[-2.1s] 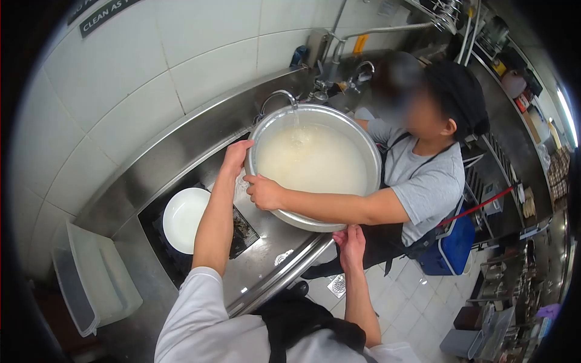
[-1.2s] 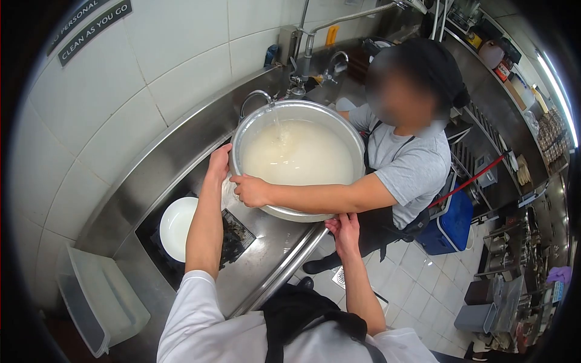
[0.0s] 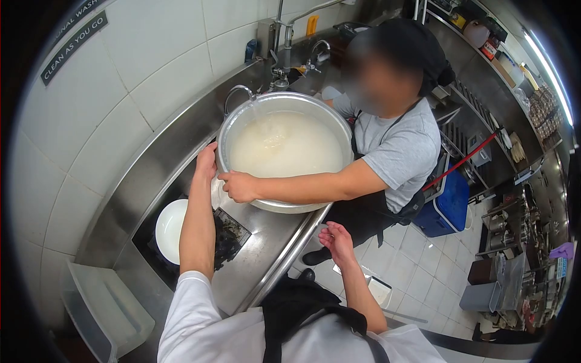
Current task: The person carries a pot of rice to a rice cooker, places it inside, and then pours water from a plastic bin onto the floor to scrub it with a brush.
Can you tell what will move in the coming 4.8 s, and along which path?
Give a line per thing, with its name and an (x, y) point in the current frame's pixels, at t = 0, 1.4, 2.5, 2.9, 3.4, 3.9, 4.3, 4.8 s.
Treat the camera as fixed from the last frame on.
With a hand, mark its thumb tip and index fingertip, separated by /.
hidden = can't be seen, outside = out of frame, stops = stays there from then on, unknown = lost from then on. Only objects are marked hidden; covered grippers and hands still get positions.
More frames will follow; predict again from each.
large metal rice pot: (286, 151) (286, 152) (287, 153) (286, 153) (286, 151) (291, 150) (288, 153) (299, 138)
left hand: (214, 140)/(223, 140) (217, 140)/(224, 141) (217, 140)/(224, 141) (216, 141)/(223, 141) (216, 141)/(224, 140) (223, 132)/(225, 137) (223, 134)/(222, 139) (227, 132)/(234, 135)
right hand: (331, 224)/(328, 221) (328, 241)/(325, 240) (330, 247)/(327, 246) (329, 249)/(325, 248) (323, 251)/(320, 249) (349, 268)/(345, 260) (372, 202)/(363, 194) (343, 122)/(340, 125)

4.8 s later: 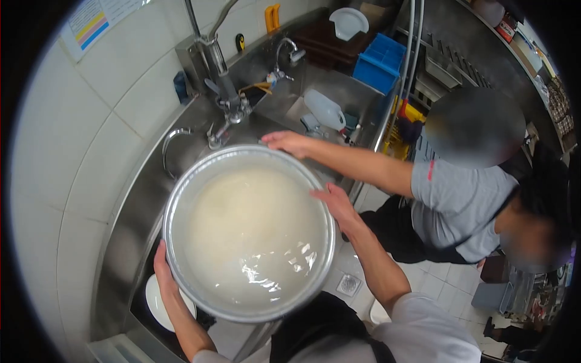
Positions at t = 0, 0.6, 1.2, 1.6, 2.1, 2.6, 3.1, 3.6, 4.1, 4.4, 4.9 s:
large metal rice pot: (249, 232) (272, 213) (404, 191) (469, 204) (512, 237) (534, 269) (539, 295) (538, 314) (536, 329) hidden hidden
left hand: (162, 239)/(173, 235) (164, 230)/(174, 227) (312, 157)/(306, 160) (438, 146)/(433, 147) (510, 191)/(508, 194) (540, 235)/(538, 238) (547, 274)/(546, 276) (545, 297)/(544, 298) (544, 311)/(543, 312) unknown
right hand: (312, 192)/(311, 189) (339, 183)/(336, 167) (452, 186)/(446, 180) (492, 222)/(489, 219) (517, 266)/(515, 267) (533, 296)/(531, 297) (533, 320)/(532, 319) (530, 337)/(529, 336) unknown

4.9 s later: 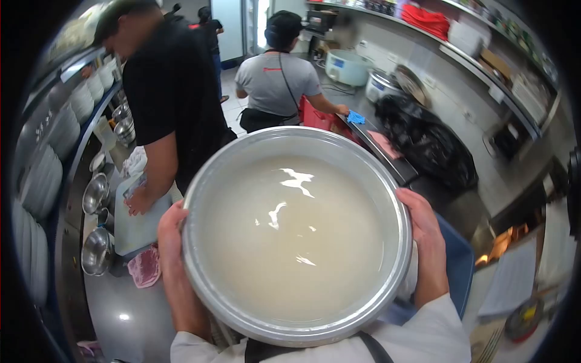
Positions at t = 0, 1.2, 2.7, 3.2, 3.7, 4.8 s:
large metal rice pot: (297, 236) (316, 92) (302, 59) (308, 57) (329, 44) (348, 48)
left hand: (183, 207)/(192, 196) (285, 70)/(288, 73) (287, 47)/(289, 47) (294, 44)/(297, 45) (314, 33)/(316, 34) (340, 39)/(341, 40)
right hand: (399, 188)/(392, 189) (369, 94)/(367, 97) (340, 60)/(338, 63) (342, 56)/(340, 58) (360, 44)/(359, 46) (371, 52)/(370, 54)

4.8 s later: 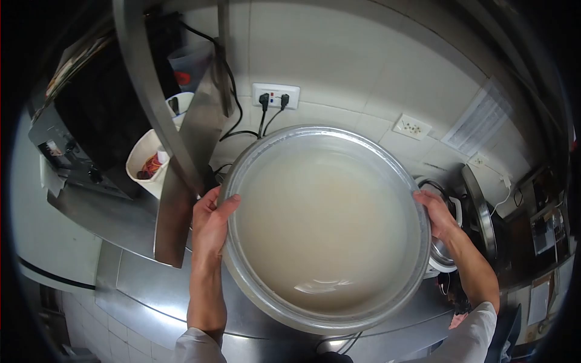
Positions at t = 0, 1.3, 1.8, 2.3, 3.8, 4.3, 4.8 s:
large metal rice pot: (324, 231) (317, 238) (313, 241) (371, 278) hidden hidden hidden
left hand: (234, 193)/(234, 185) (241, 202)/(238, 197) (241, 203)/(236, 196) (259, 276)/(244, 260) unknown
right hand: (417, 188)/(410, 192) (397, 223)/(404, 227) (395, 226)/(401, 233) (411, 306)/(413, 297) outside outside unknown

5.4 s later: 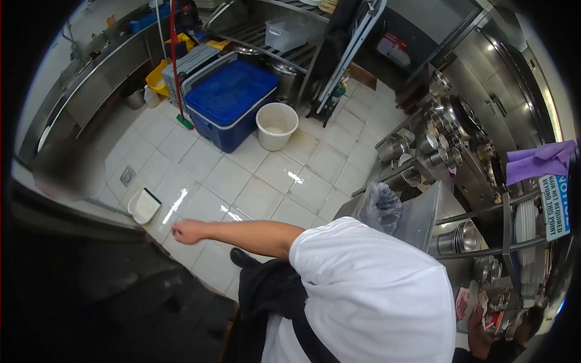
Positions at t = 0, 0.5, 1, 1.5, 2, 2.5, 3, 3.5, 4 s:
left hand: (235, 335)/(232, 333) (130, 239)/(130, 240) (127, 205)/(131, 207) (71, 149)/(74, 150) (91, 147)/(92, 149) (41, 138)/(42, 139) (39, 130)/(37, 134) unknown
right hand: (180, 235)/(179, 231) (257, 161)/(261, 163) (120, 118)/(122, 119) (142, 103)/(143, 102) (63, 101)/(63, 102) (74, 86)/(75, 87) (53, 97)/(54, 96) (32, 137)/(32, 137) unknown

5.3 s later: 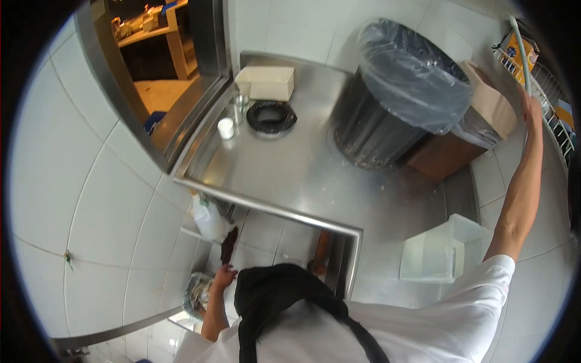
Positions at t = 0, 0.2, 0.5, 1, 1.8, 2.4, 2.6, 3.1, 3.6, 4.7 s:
white dustpan with long gray handle: hidden hidden (212, 126) (221, 293) (244, 360) outside outside outside outside outside
white long-handled dustpan with black lip: (185, 320) (185, 320) (185, 320) (185, 320) (185, 320) (185, 320) (185, 320) (185, 320) (180, 315) (233, 339)
left hand: (236, 269)/(232, 262) (238, 268)/(234, 261) (237, 286)/(235, 277) (213, 341)/(213, 338) outside outside outside outside outside outside
right hand: (518, 82)/(523, 98) (500, 62)/(510, 80) (355, 123)/(383, 104) (274, 305)/(279, 292) outside outside outside (124, 331)/(122, 325) (152, 331)/(153, 332) outside

